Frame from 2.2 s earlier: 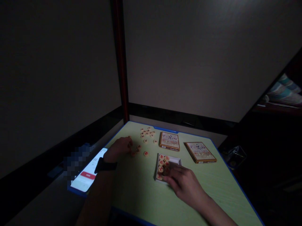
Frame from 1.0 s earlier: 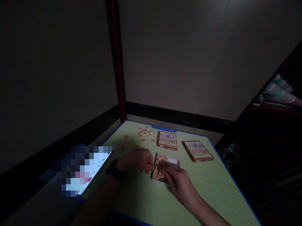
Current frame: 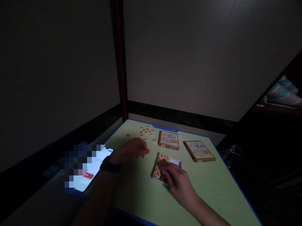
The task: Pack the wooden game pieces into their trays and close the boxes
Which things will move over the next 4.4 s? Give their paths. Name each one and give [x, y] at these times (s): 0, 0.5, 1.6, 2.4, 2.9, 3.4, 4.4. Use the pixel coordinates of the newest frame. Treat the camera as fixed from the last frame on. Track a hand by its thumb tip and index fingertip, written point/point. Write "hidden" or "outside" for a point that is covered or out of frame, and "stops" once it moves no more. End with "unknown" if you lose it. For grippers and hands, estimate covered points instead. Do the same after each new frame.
round wooden piece with red character: [145, 152] [145, 152] hidden hidden hidden [169, 160] [170, 179]
left hand: [147, 153]/[143, 157] [131, 155]/[132, 152] [150, 149]/[151, 152] [147, 148]/[149, 148] [150, 150]/[150, 152] [169, 163]/[171, 161] [162, 173]/[163, 167]
right hand: [164, 170]/[159, 173] [167, 168]/[163, 169] [168, 167]/[163, 169] [168, 167]/[164, 168] [169, 167]/[164, 168] [169, 166]/[169, 155] [180, 182]/[170, 184]

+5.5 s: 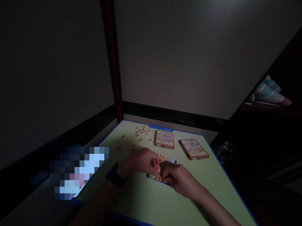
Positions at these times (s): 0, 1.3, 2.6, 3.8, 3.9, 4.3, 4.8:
round wooden piece with red character: [157, 169] [159, 175] [162, 177] stops
left hand: [157, 177]/[159, 170] [151, 184]/[149, 171] [131, 143]/[129, 142] [127, 141]/[128, 139] [128, 141]/[129, 140] stops
right hand: [167, 180]/[164, 184] [161, 178]/[166, 179] [174, 155]/[171, 152] [138, 126]/[137, 127] [137, 128]/[136, 129] [138, 133]/[134, 135] [145, 135]/[140, 133]

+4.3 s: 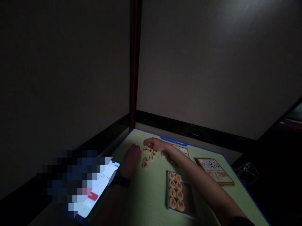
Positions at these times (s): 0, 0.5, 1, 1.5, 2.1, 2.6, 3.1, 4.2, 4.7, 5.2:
round wooden piece with dark character: hidden hidden hidden hidden hidden [183, 170] hidden [179, 179] stops
round wooden piece with dark character: hidden hidden hidden hidden hidden [165, 156] [174, 159] [178, 168] [176, 165] [178, 168]
left hand: [140, 151]/[140, 154] [140, 151]/[140, 154] [141, 152]/[141, 154] [141, 152]/[140, 153] [150, 142]/[152, 143] [171, 158]/[169, 154] [178, 163]/[177, 157] [179, 174]/[181, 165] [177, 170]/[178, 164] [178, 173]/[180, 165]
right hand: [149, 144]/[145, 145] [156, 147]/[151, 144] [154, 148]/[152, 148] [150, 148]/[147, 148] [151, 147]/[148, 145] [185, 174]/[180, 174] [183, 188]/[183, 184] [186, 181]/[183, 175] [188, 187]/[185, 181] [186, 186]/[184, 180]

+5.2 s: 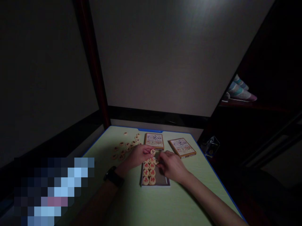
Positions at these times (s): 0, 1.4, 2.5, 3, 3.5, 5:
round wooden piece with dark character: [153, 152] hidden hidden hidden hidden [146, 147]
left hand: [153, 156]/[155, 150] [148, 150]/[150, 153] [117, 140]/[119, 138] [117, 142]/[119, 140] [119, 141]/[120, 139] [150, 152]/[148, 145]
right hand: [161, 165]/[159, 161] [156, 165]/[154, 158] [140, 135]/[137, 135] [141, 136]/[138, 136] [130, 150]/[126, 151] [165, 166]/[161, 166]

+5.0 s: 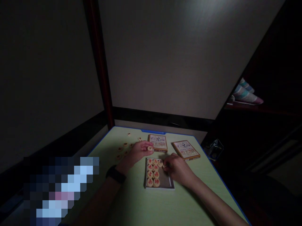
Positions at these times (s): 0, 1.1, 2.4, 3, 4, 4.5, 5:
round wooden piece with dark character: [150, 149] [156, 155] hidden [157, 162] [157, 162] hidden hidden
left hand: [154, 153]/[152, 146] [159, 162]/[158, 153] [164, 168]/[164, 154] [160, 166]/[163, 161] [160, 165]/[162, 163] [155, 158]/[159, 155] [122, 137]/[123, 137]
right hand: [168, 168]/[164, 168] [167, 166]/[166, 165] [163, 165]/[156, 160] [170, 166]/[165, 169] [167, 166]/[163, 165] [170, 166]/[166, 168] [172, 156]/[168, 156]

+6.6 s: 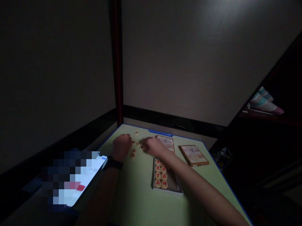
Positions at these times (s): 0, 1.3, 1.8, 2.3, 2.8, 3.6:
round wooden piece with dark character: hidden hidden [145, 137] [166, 148] [171, 174] hidden
left hand: [128, 137]/[127, 140] [116, 132]/[122, 131] [138, 132]/[143, 135] [159, 147]/[160, 149] [161, 156]/[162, 150] [163, 159]/[162, 153]

